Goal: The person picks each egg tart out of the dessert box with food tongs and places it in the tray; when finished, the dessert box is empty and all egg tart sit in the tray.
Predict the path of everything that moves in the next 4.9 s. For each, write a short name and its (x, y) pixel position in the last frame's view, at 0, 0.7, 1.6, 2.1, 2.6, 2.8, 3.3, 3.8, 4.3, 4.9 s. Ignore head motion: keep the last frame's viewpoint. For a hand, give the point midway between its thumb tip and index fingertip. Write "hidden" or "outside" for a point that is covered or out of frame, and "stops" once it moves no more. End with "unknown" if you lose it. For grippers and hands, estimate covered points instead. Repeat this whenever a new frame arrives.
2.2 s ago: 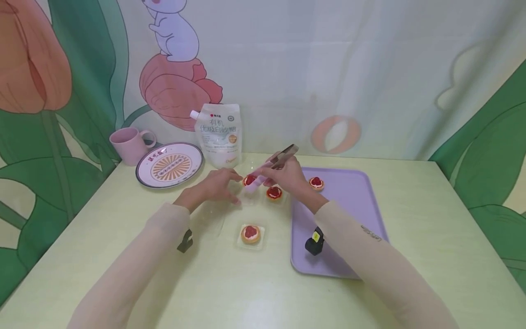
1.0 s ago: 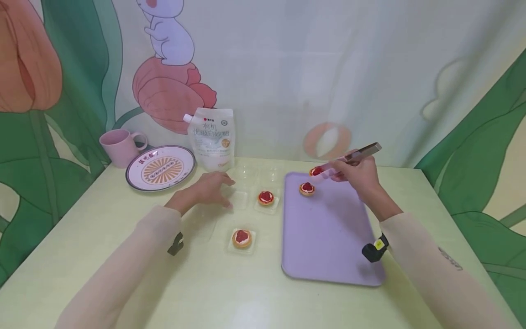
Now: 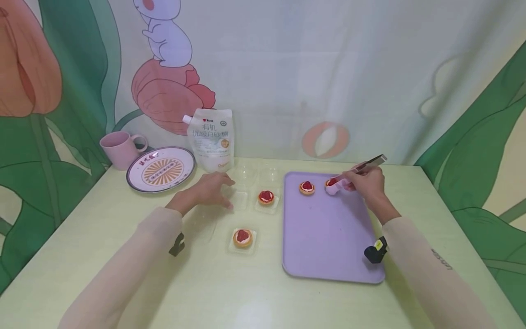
metal food tongs with pink tips: (357, 171) (358, 172) (360, 166) (350, 165) (323, 167) (317, 171) (308, 174) (292, 181) (287, 177) (288, 178)
left hand: (236, 193) (236, 192) (236, 192) (237, 188) (259, 192) stops
right hand: (342, 172) (346, 170) (347, 162) (335, 162) (311, 161) (306, 164) (297, 174) (283, 181) (278, 179) (279, 179)

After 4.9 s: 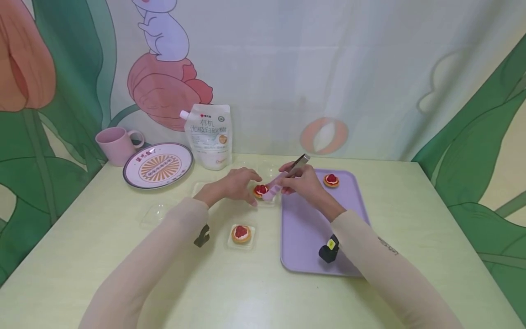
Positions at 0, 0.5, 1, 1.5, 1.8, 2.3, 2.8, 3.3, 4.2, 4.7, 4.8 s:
metal food tongs with pink tips: (286, 175) (284, 174) (285, 174) (285, 171) (284, 173) (285, 174) (284, 174) (281, 172) (297, 163) (327, 169) (328, 172)
egg tart with red topping: (261, 191) (261, 191) (261, 192) (262, 193) (262, 193) (263, 193) (263, 193) (263, 192) (274, 181) (301, 187) (303, 190)
right hand: (277, 176) (277, 175) (275, 178) (275, 175) (272, 177) (272, 178) (272, 180) (271, 179) (284, 171) (310, 176) (311, 178)

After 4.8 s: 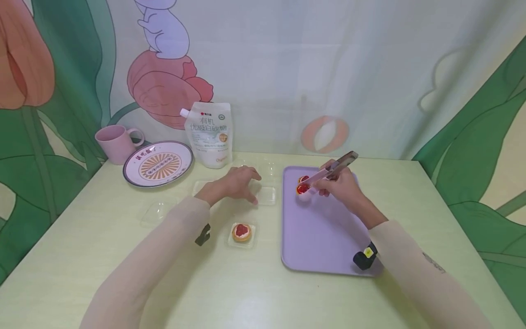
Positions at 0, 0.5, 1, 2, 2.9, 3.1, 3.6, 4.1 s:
metal food tongs with pink tips: (329, 171) (330, 176) (331, 175) (335, 168) (297, 181) (284, 187) (270, 198) (262, 202)
egg tart with red topping: (303, 189) (307, 199) stops
right hand: (312, 177) (315, 183) (317, 180) (320, 171) (283, 186) (272, 192) (259, 201) (252, 208)

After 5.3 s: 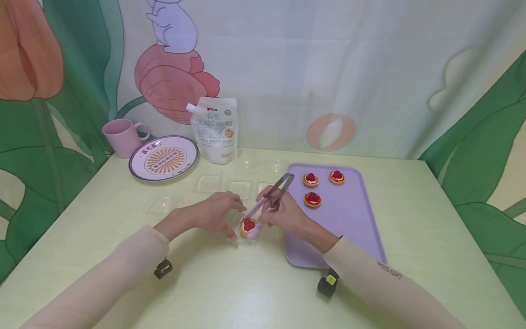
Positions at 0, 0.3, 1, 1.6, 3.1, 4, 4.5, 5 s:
metal food tongs with pink tips: (270, 199) (284, 188) (338, 162) (362, 166) (368, 174) (416, 178) (420, 193) (418, 200)
egg tart with red topping: (249, 227) (260, 213) (305, 184) (333, 185) (337, 199) stops
right hand: (259, 206) (272, 193) (316, 168) (341, 171) (349, 177) (395, 172) (404, 187) (404, 194)

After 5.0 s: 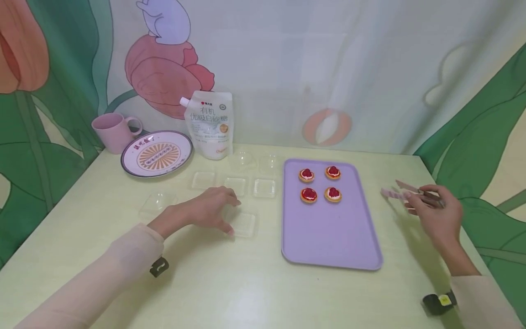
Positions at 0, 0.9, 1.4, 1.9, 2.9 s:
metal food tongs with pink tips: (413, 196) (401, 203) (394, 209) stops
right hand: (400, 191) (401, 206) (387, 216) (385, 201) (383, 196)

